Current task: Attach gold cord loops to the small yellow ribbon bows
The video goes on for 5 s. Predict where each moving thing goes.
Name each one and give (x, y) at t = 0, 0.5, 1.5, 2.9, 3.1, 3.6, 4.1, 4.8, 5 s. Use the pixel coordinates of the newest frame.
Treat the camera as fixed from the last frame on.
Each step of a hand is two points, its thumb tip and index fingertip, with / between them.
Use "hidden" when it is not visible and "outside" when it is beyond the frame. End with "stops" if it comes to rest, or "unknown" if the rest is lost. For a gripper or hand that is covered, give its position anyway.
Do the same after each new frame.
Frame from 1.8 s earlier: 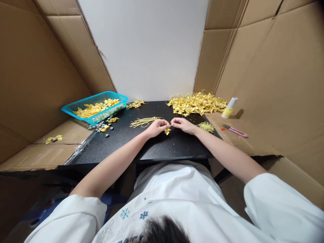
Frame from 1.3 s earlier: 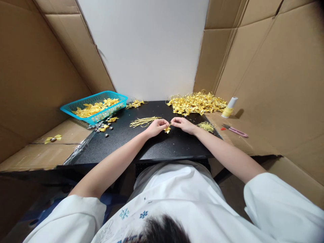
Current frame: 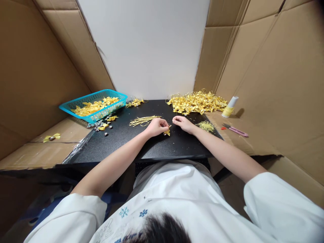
gold cord loop: (170, 127) (169, 126) (170, 125) (170, 126) (170, 126) (170, 124) (170, 122) stops

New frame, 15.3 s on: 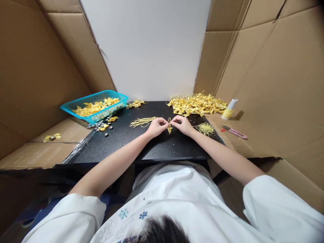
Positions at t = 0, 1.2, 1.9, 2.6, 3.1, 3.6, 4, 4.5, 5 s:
small yellow ribbon bow: (170, 130) (169, 131) (169, 131) (170, 129) (166, 129) (167, 133) (167, 132) (167, 132) (165, 125)
gold cord loop: (170, 122) (170, 122) (169, 122) (171, 124) (168, 125) (173, 134) (173, 134) (172, 134) (169, 121)
left hand: (169, 125)/(167, 127) (168, 126)/(167, 128) (168, 126)/(167, 128) (170, 124)/(169, 126) (170, 119)/(168, 121) (170, 120)/(170, 122) (173, 125)/(172, 127) (173, 126)/(171, 130) (168, 121)/(167, 120)
right hand: (170, 123)/(171, 125) (171, 122)/(172, 125) (171, 122)/(172, 125) (173, 120)/(171, 121) (172, 120)/(169, 117) (170, 119)/(169, 120) (174, 113)/(174, 115) (175, 112)/(175, 115) (173, 116)/(174, 117)

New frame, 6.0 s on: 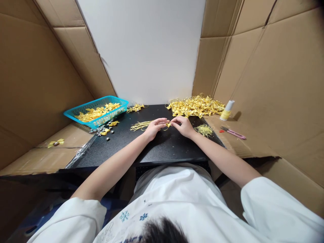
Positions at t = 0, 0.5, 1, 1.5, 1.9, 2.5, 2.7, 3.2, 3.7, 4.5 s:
small yellow ribbon bow: (169, 125) (169, 126) (170, 130) (171, 131) (165, 127) (170, 132) (168, 131) (168, 133) (170, 133) (168, 131)
gold cord loop: (166, 128) (168, 128) (169, 134) (168, 136) (168, 125) (175, 134) (170, 133) (172, 136) (172, 136) (170, 133)
left hand: (167, 125)/(166, 120) (170, 125)/(169, 122) (172, 130)/(170, 125) (173, 128)/(171, 124) (168, 122)/(165, 119) (173, 129)/(169, 123) (171, 126)/(167, 122) (170, 129)/(167, 125) (170, 130)/(167, 128) (170, 127)/(166, 125)
right hand: (171, 123)/(170, 125) (171, 120)/(171, 121) (171, 120)/(171, 121) (172, 118)/(172, 118) (169, 124)/(169, 125) (168, 124)/(168, 123) (169, 124)/(169, 124) (169, 129)/(170, 129) (169, 130)/(171, 131) (170, 126)/(172, 127)

